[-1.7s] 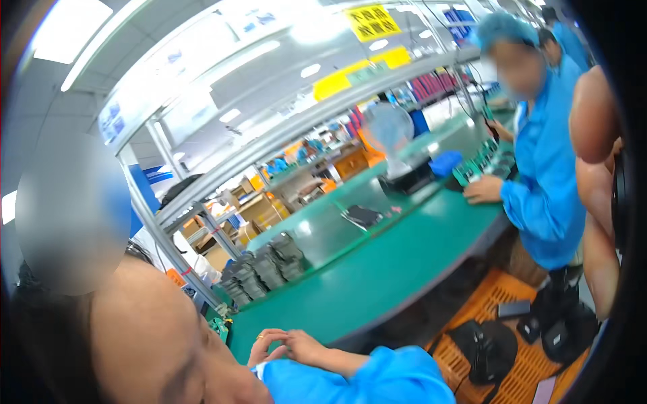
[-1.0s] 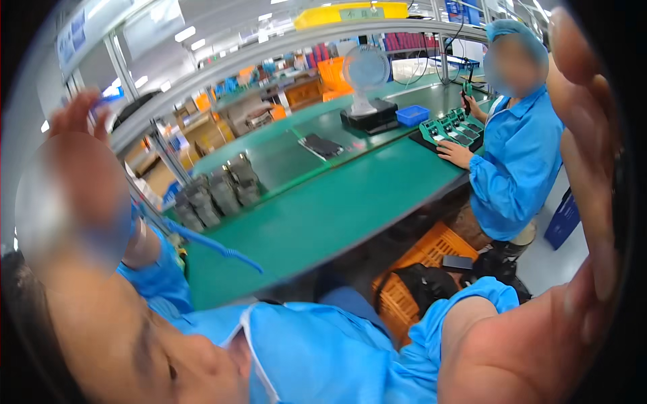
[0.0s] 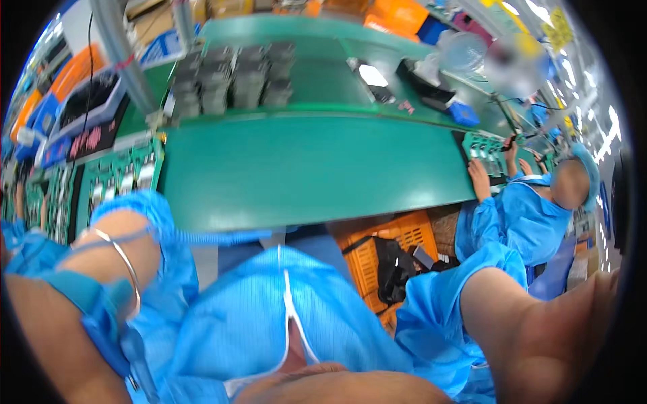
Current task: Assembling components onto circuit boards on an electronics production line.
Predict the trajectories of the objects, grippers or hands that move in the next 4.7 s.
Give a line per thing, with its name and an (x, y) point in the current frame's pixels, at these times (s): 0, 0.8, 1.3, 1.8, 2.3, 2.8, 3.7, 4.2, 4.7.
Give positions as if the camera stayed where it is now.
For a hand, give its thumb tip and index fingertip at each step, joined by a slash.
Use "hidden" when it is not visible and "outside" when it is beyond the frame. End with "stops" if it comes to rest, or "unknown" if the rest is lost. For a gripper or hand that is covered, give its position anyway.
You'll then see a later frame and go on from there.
left hand: (137, 132)/(136, 83) (43, 130)/(39, 117) (85, 166)/(82, 166) (68, 192)/(64, 195) (69, 186)/(70, 182) (91, 216)/(98, 221) (102, 215)/(110, 207) (86, 235)/(97, 237) (79, 301)/(85, 285)
right hand: (568, 333)/(576, 317) (543, 305)/(553, 297) (538, 341)/(544, 336) (540, 328)/(551, 320) (512, 363)/(556, 351) (492, 355)/(543, 349) (398, 345)/(473, 368) unknown

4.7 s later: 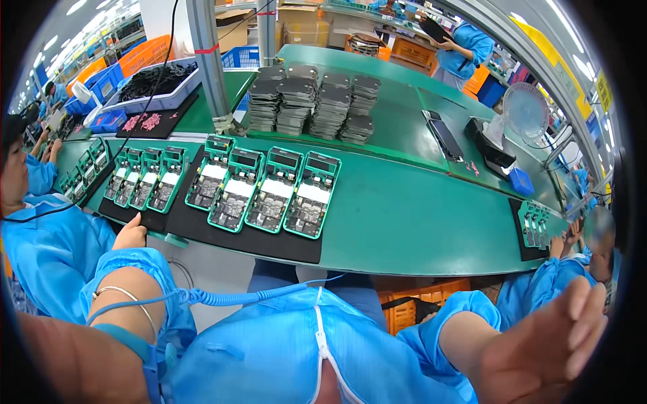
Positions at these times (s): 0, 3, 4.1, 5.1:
handful of dark gray cover plates: hidden hidden (308, 107) (248, 244)
left hand: (95, 277)/(110, 264) (212, 205)/(206, 198) (195, 197)/(190, 190) (230, 223)/(249, 226)

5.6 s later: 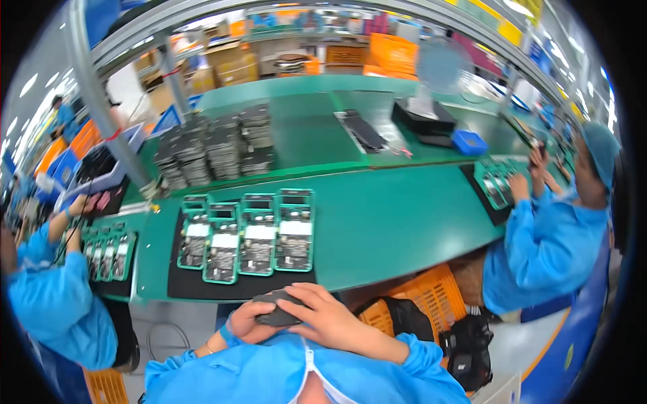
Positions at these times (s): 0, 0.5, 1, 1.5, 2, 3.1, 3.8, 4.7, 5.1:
handful of dark gray cover plates: (280, 308) (245, 307) (237, 305) (239, 306) (209, 312) (215, 312) (199, 312) (197, 311) (193, 310)
dark gray cover plate: hidden hidden hidden (263, 294) (275, 257) (283, 250) stops
left hand: (268, 307)/(288, 294) (237, 309)/(260, 290) (231, 306)/(247, 287) (233, 302)/(249, 288) (201, 312)/(219, 294) (209, 308)/(223, 295) (194, 307)/(205, 294) (190, 308)/(204, 294) (187, 309)/(202, 294)
right hand: (292, 331)/(279, 301) (308, 268)/(298, 254) (306, 278)/(293, 262) (275, 308)/(254, 289) (280, 272)/(264, 262) (240, 321)/(217, 302) (235, 279)/(228, 267) (233, 286)/(226, 270) (237, 301)/(223, 273)

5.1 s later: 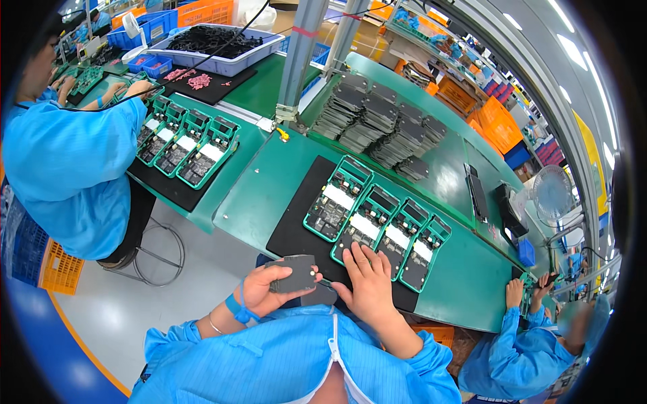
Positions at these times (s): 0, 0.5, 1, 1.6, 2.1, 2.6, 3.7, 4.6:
black mat with four green device housings: (366, 227) (366, 227) (366, 227) (366, 227) (366, 227) (366, 227) (396, 241) (479, 288)
handful of dark gray cover plates: (291, 274) (287, 271) (262, 255) (256, 244) (251, 237) (251, 223) (280, 218) (363, 282)
dark gray cover plate: hidden (317, 257) (326, 217) stops
left hand: (288, 272)/(308, 261) (286, 264)/(305, 257) (262, 250)/(277, 241) (258, 240)/(267, 226) (256, 236)/(263, 221) (250, 216)/(263, 209) (268, 207)/(291, 196) (361, 274)/(372, 267)
right hand: (337, 285)/(346, 254) (331, 276)/(323, 252) (331, 238)/(328, 219) (327, 231)/(331, 214) (321, 238)/(325, 216) (295, 286)/(292, 270) (377, 281)/(352, 286) (458, 315)/(451, 311)

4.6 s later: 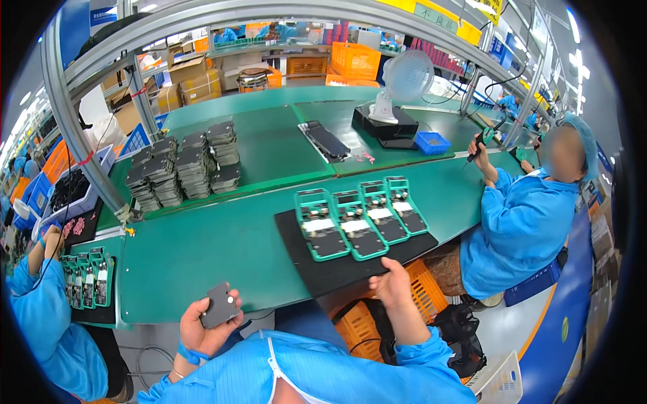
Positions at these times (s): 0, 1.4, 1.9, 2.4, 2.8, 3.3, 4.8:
black mat with four green device housings: (358, 227) (462, 183) stops
black mat with four green device housings: (89, 283) (91, 283) (96, 280) (88, 275) (130, 284) (221, 270) (218, 272)
handful of dark gray cover plates: (219, 305) (157, 372) (158, 372) (160, 373) (163, 361) (202, 331) (231, 329)
left hand: (205, 301)/(223, 287) (150, 377)/(156, 359) (149, 377)/(155, 358) (153, 377)/(159, 358) (156, 365)/(163, 346) (196, 332)/(207, 313) (226, 330)/(241, 312)
right hand: (385, 259)/(377, 260) (116, 296)/(120, 295) (114, 281)/(117, 279) (115, 282)/(115, 281) (181, 277)/(179, 274) (307, 273)/(303, 269) (291, 298)/(276, 284)

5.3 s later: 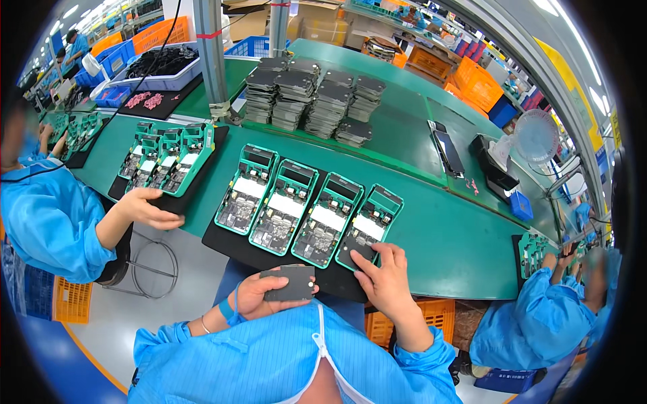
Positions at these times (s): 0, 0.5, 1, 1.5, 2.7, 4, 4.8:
handful of dark gray cover plates: (288, 283) (292, 287) (266, 278) (262, 278) (257, 278) (234, 268) (226, 270)
left hand: (287, 281)/(304, 269) (289, 282)/(308, 274) (260, 279)/(284, 264) (256, 279)/(280, 266) (251, 272)/(271, 262) (229, 266)/(246, 253) (220, 265)/(236, 256)
right hand: (360, 276)/(355, 257) (315, 308)/(304, 281) (325, 266)/(318, 247) (328, 266)/(321, 248) (280, 297)/(264, 269) (251, 286)/(235, 260) (249, 234)/(242, 213)

